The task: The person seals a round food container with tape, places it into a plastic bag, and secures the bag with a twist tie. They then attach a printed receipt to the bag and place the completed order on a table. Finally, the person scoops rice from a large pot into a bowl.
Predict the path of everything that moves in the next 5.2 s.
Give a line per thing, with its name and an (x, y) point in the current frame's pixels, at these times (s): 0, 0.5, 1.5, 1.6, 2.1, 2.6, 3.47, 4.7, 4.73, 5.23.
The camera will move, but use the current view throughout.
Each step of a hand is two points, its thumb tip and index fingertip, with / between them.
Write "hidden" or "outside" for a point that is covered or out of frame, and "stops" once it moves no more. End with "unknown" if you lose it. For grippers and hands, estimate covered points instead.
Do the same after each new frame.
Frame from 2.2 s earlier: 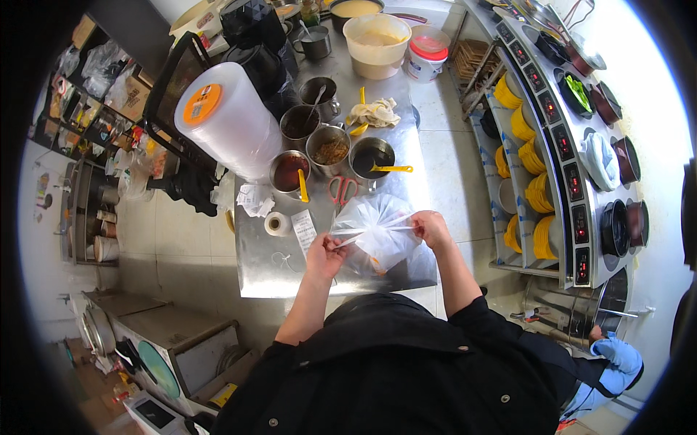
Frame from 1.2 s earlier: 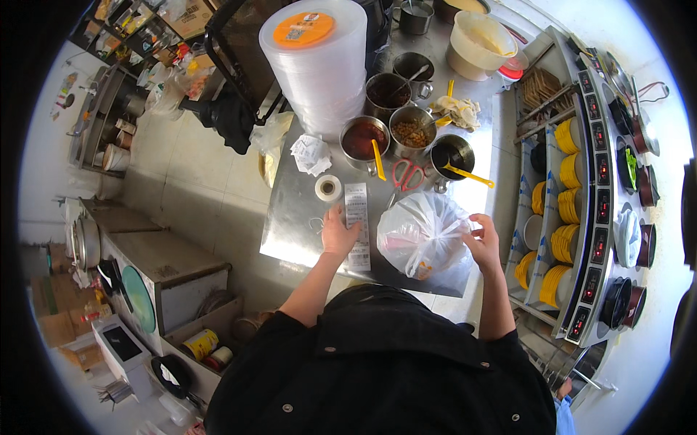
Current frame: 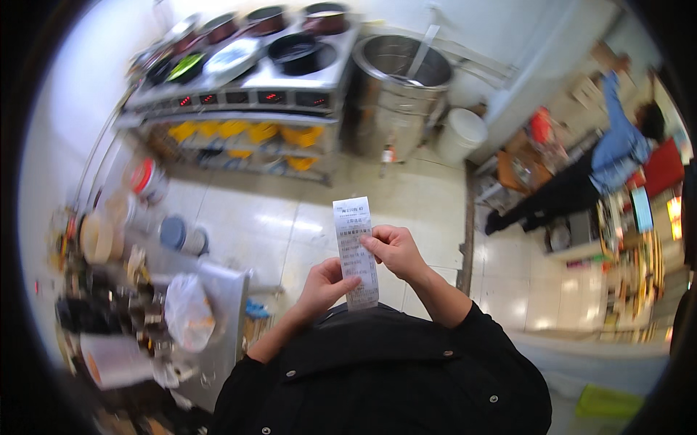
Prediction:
printed paper receipt: (355, 252) (496, 201) (572, 228) (592, 236) (608, 254) (614, 247) (614, 177) (596, 155) stops
left hand: (357, 279)/(361, 266) (456, 228)/(460, 226) (558, 208)/(556, 216) (561, 215)/(559, 221) (573, 219)/(570, 219) (589, 221)/(585, 226) (597, 207)/(596, 206) unknown
right hand: (364, 237)/(362, 247) (508, 200)/(499, 200) (578, 238)/(575, 238) (591, 245)/(588, 243) (605, 257)/(606, 255) (610, 250)/(610, 249) (607, 182)/(608, 180) (594, 158)/(594, 156) stops

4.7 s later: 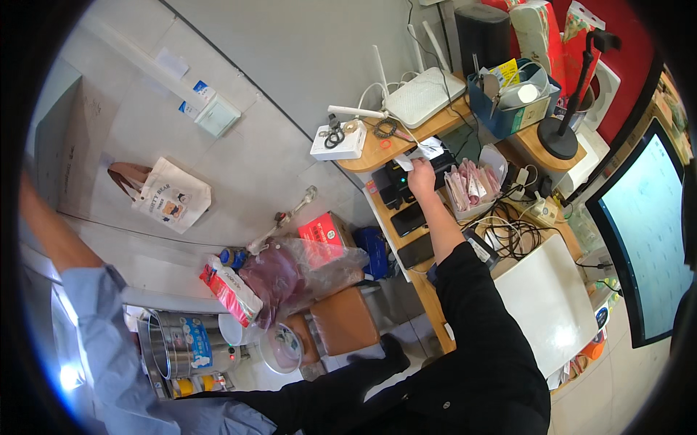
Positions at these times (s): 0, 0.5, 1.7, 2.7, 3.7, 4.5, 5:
printed paper receipt: (406, 162) (411, 160) outside outside hidden hidden hidden
left hand: (35, 222)/(35, 223) (257, 434)/(255, 428) outside outside outside outside outside
right hand: (414, 168)/(412, 160) (415, 167)/(416, 163) outside outside outside stops

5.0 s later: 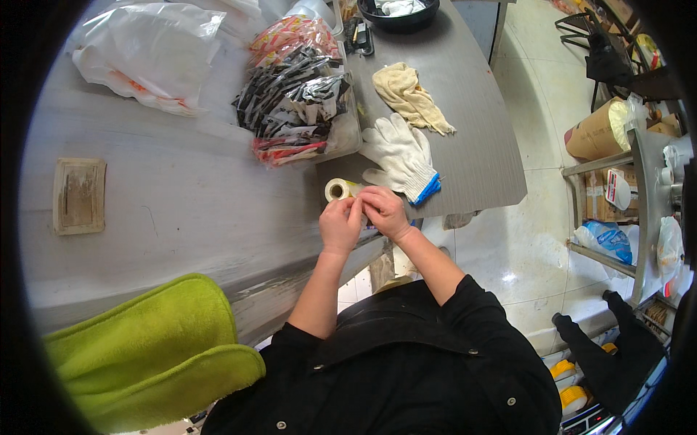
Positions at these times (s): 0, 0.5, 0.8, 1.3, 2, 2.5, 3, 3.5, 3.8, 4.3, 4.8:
printed paper receipt: hidden (358, 221) (355, 221) (354, 218) (421, 292) (425, 320) (428, 318) (505, 307) (573, 316) (630, 324) (663, 272)
yellow sticker strip: hidden hidden (369, 216) (420, 218) hidden hidden hidden (558, 275) (610, 293) (653, 320) (677, 278)
left hand: (357, 201)/(354, 201) (347, 196)/(348, 201) (349, 195)/(350, 201) (342, 192)/(350, 194) (433, 282)/(436, 278) (449, 313)/(463, 309) (450, 311)/(463, 308) (524, 289)/(540, 270) (593, 299)/(604, 284) (650, 269)/(650, 260) (671, 253)/(679, 241)
right hand: (364, 204)/(363, 196) (367, 213)/(364, 206) (384, 228)/(382, 222) (434, 219)/(435, 215) (464, 302)/(460, 292) (460, 332)/(450, 312) (460, 316)/(462, 295) (535, 301)/(535, 295) (600, 304)/(600, 303) (643, 327)/(645, 325) (672, 281)/(672, 280)

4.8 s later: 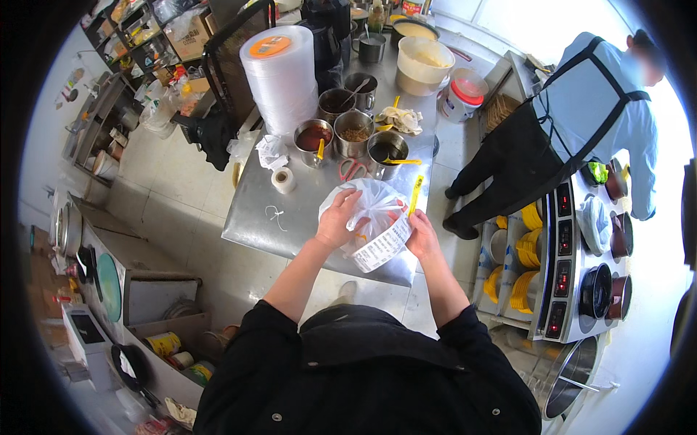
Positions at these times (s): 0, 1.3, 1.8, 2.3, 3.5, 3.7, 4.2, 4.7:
printed paper receipt: (382, 247) (379, 228) (383, 224) (387, 220) stops
yellow sticker strip: (415, 196) (356, 200) hidden hidden (360, 203) (361, 204) hidden hidden
left hand: (366, 220)/(359, 192) (369, 184)/(359, 185) (352, 201)/(359, 186) (348, 200)/(355, 194) (349, 190)/(352, 189) (353, 195)/(359, 189) (367, 210)/(367, 198) (373, 222)/(369, 206)
right hand: (410, 216)/(411, 214) (362, 200)/(365, 196) (363, 201)/(362, 194) (366, 204)/(364, 195) (374, 199)/(367, 195) (371, 199)/(367, 195) (371, 193)/(370, 190) (360, 187)/(349, 183)

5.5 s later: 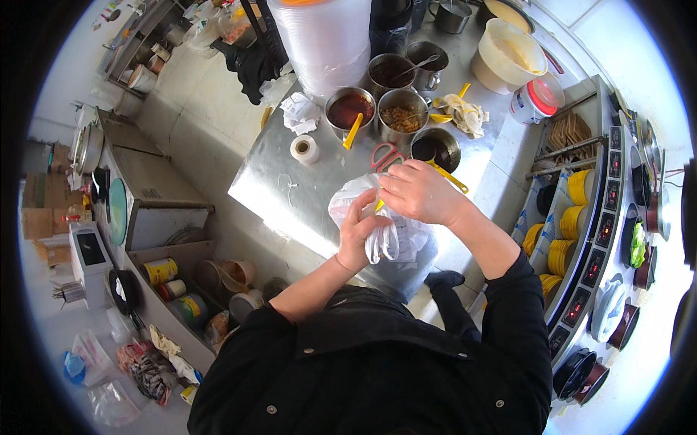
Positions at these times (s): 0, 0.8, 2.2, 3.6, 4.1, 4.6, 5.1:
white plastic takeout bag with food container: (372, 217) (378, 215) (386, 224) (378, 220) (376, 221) (375, 219) (369, 218)
printed paper receipt: (404, 238) hidden (374, 246) (385, 244) (385, 247) (383, 243) (374, 242)
yellow sticker strip: (380, 204) (398, 208) (411, 202) (412, 211) (413, 217) (400, 210) hidden
left hand: (388, 233)/(389, 221) (389, 234)/(394, 224) (385, 219)/(381, 191) (404, 211)/(396, 204) (403, 217)/(401, 202) (391, 194)/(385, 190) (399, 185)/(391, 179)
right hand: (394, 197)/(395, 194) (421, 206)/(422, 204) (411, 204)/(412, 202) (423, 217)/(425, 214) (412, 218)/(414, 218) (408, 218)/(414, 217) (385, 224)/(387, 221)

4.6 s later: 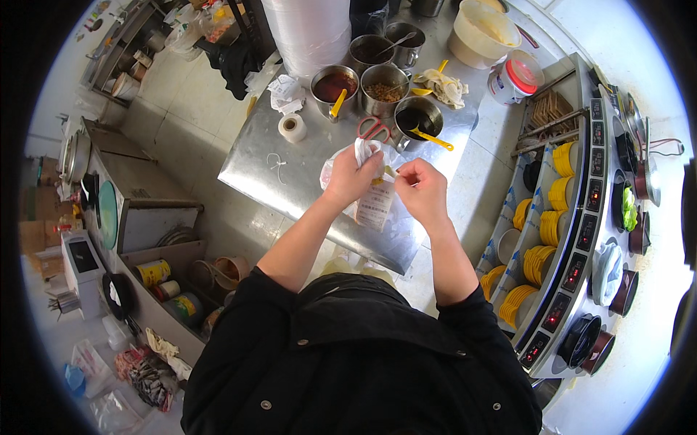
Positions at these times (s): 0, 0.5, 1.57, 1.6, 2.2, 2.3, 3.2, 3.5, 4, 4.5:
white plastic takeout bag with food container: (365, 183) (358, 183) (364, 181) (363, 181) (363, 181) (362, 181) (349, 186) (339, 206) (268, 350) outside
printed paper receipt: (375, 206) (365, 206) (375, 207) (374, 207) (376, 211) (373, 211) (366, 209) (360, 226) (289, 351) outside
yellow sticker strip: (389, 172) hidden (377, 180) (378, 180) (377, 181) (373, 181) (376, 179) (358, 196) (266, 342) outside
left hand: (378, 156)/(373, 154) (386, 147)/(377, 144) (377, 189)/(368, 176) (376, 190)/(368, 178) (365, 192)/(363, 189) (360, 191)/(359, 188) (283, 237)/(285, 236) (277, 262)/(280, 260) (302, 352)/(302, 349) (322, 413)/(323, 410)
right hand: (398, 179)/(403, 177) (375, 185)/(377, 181) (388, 172)/(387, 175) (386, 176)/(387, 177) (380, 182)/(381, 176) (380, 175)/(382, 169) (396, 168)/(389, 175) (366, 175)/(366, 185) (244, 332)/(267, 329) outside

